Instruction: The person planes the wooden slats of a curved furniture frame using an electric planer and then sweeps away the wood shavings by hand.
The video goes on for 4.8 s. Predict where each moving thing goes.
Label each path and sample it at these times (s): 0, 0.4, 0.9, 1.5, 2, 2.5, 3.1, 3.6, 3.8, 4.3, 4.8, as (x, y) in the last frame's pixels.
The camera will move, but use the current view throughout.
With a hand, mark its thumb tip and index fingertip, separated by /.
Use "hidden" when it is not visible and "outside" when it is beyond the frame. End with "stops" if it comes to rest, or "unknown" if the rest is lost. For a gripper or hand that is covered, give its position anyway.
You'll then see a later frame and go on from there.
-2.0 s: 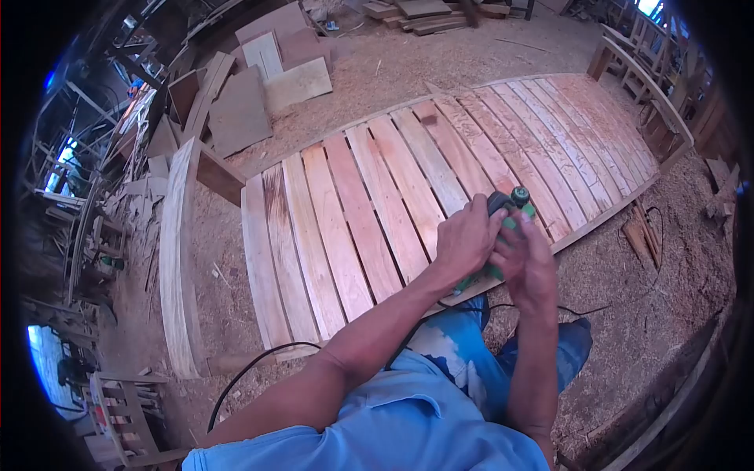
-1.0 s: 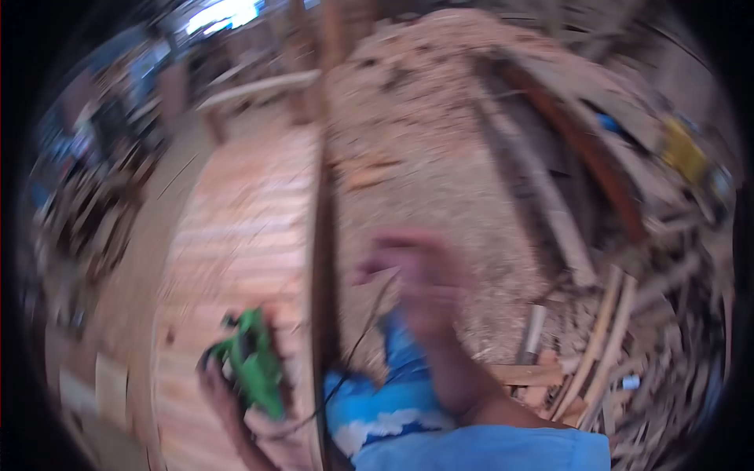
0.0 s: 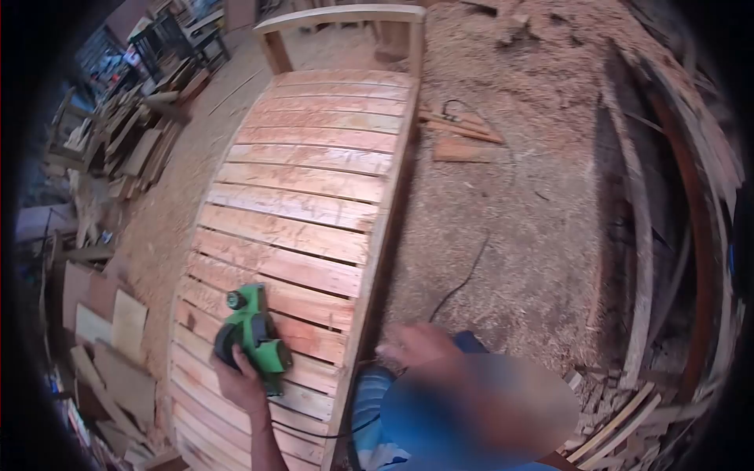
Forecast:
green electric planer: (254, 339) (252, 335) (255, 344) (255, 344) (255, 344) (244, 333) (274, 339) (117, 336) hidden hidden hidden
left hand: (235, 349)/(218, 346) (241, 361)/(220, 354) (343, 450)/(346, 437) (508, 211)/(478, 228) (583, 318)/(537, 315) (239, 354)/(199, 356) (208, 326)/(203, 327) unknown
right hand: (382, 349)/(397, 338) (447, 339)/(457, 331) (638, 379)/(632, 370) unknown

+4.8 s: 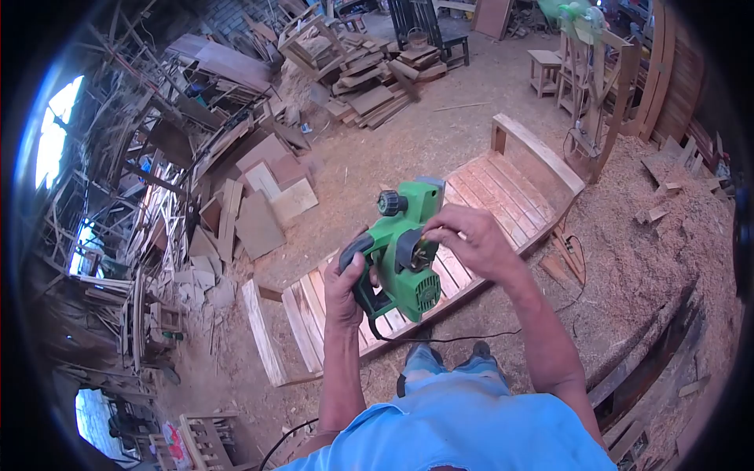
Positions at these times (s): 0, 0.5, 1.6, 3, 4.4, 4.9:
green electric planer: (398, 251) (365, 221) (421, 273) (426, 278) (434, 343) (435, 344)
yellow pencil: (424, 239) (365, 196) hidden hidden hidden hidden
left hand: (359, 256)/(364, 234) (324, 204)/(332, 196) (428, 262)/(417, 260) (386, 277)/(375, 270) (406, 307)/(407, 293) (386, 285)/(385, 275)
right hand: (430, 236)/(431, 230) (370, 197)/(370, 193) (556, 227)/(554, 226) (411, 269)/(416, 271) (422, 339)/(424, 342) (423, 337)/(424, 340)

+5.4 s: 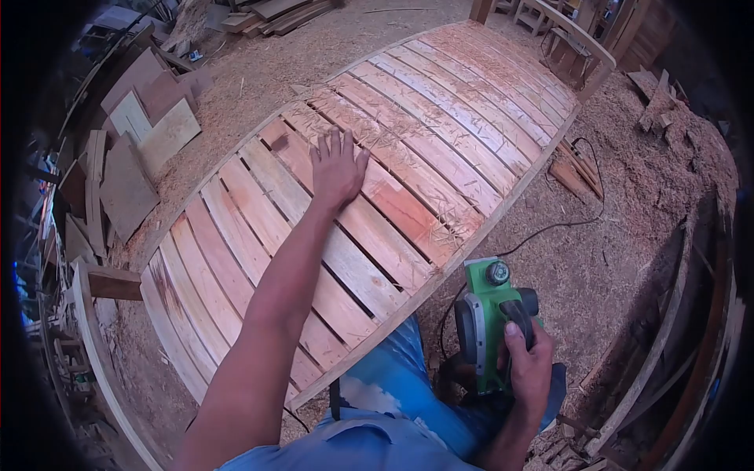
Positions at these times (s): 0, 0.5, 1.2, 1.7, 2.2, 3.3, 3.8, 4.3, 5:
green electric planer: (496, 326) (498, 337) (379, 358) (361, 388) (339, 394) (292, 356) (230, 288) (205, 236) (191, 209)
left hand: (365, 152)/(346, 129) (425, 195)/(404, 162) unknown
right hand: (509, 324)/(506, 329) (519, 334)/(515, 328) (390, 378)/(404, 375) (362, 408)/(380, 405) (343, 418)/(359, 411) (291, 382)/(313, 379) (216, 289)/(247, 291) (181, 218)/(212, 220) (165, 181)/(190, 197)

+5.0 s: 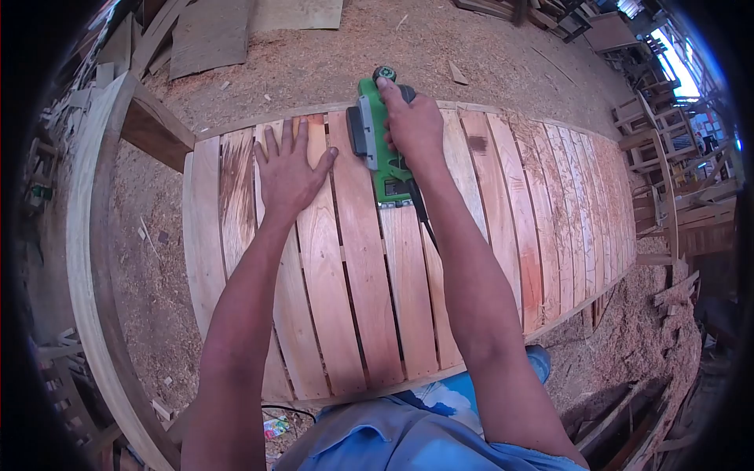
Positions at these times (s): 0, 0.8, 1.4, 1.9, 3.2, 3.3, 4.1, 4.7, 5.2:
green electric planer: (384, 141) (419, 300) (390, 153) (437, 284) (451, 198) (445, 179) (462, 371) (461, 279) (436, 150)
right hand: (379, 80)/(389, 125) (423, 292)/(428, 299) (391, 98)/(400, 136) (443, 261)/(447, 261) (460, 155)/(457, 183) (453, 132)/(452, 167) (464, 393)/(470, 380) (464, 267)/(465, 274) (439, 95)/(442, 134)

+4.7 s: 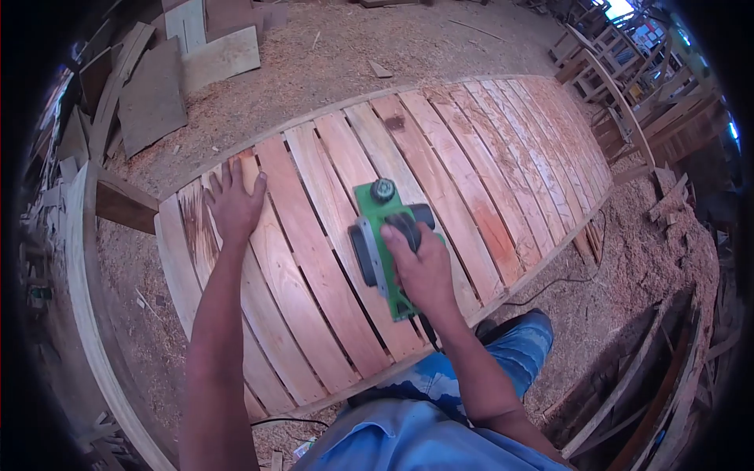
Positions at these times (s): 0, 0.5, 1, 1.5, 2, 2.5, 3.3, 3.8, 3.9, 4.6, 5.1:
green electric planer: (392, 245) (340, 142) (400, 244) (461, 297) (416, 206) (376, 133) (461, 275) (405, 179) (392, 159) (362, 112) (416, 216)
right hand: (385, 231)/(401, 241) (325, 94)/(343, 126) (403, 218)/(410, 219) (471, 308)/(477, 306) (419, 178)/(428, 197) (368, 85)/(381, 121) (477, 274)/(477, 278) (407, 145)/(414, 170) (389, 119)/(400, 149) (350, 63)/(365, 96) (425, 191)/(430, 212)

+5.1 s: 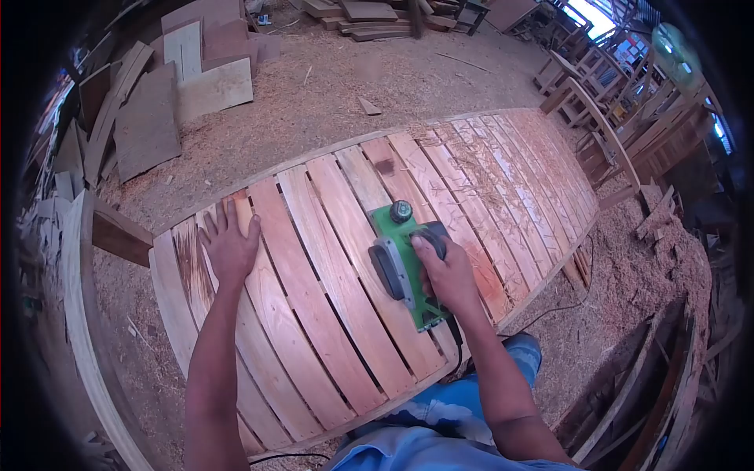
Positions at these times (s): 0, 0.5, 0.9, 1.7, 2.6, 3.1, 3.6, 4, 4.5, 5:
green electric planer: (406, 264) (359, 175) (360, 177) (439, 252) (410, 207) (477, 379) (451, 318) (420, 263) (444, 378) (387, 260)
right hand: (414, 241)/(419, 259) (352, 129)/(364, 163) (354, 131)/(367, 162) (449, 224)/(448, 239) (407, 157)/(414, 194) (488, 393)/(489, 386) (460, 305)/(460, 310) (417, 218)/(426, 250) (448, 398)/(455, 388) (366, 216)/(383, 237)

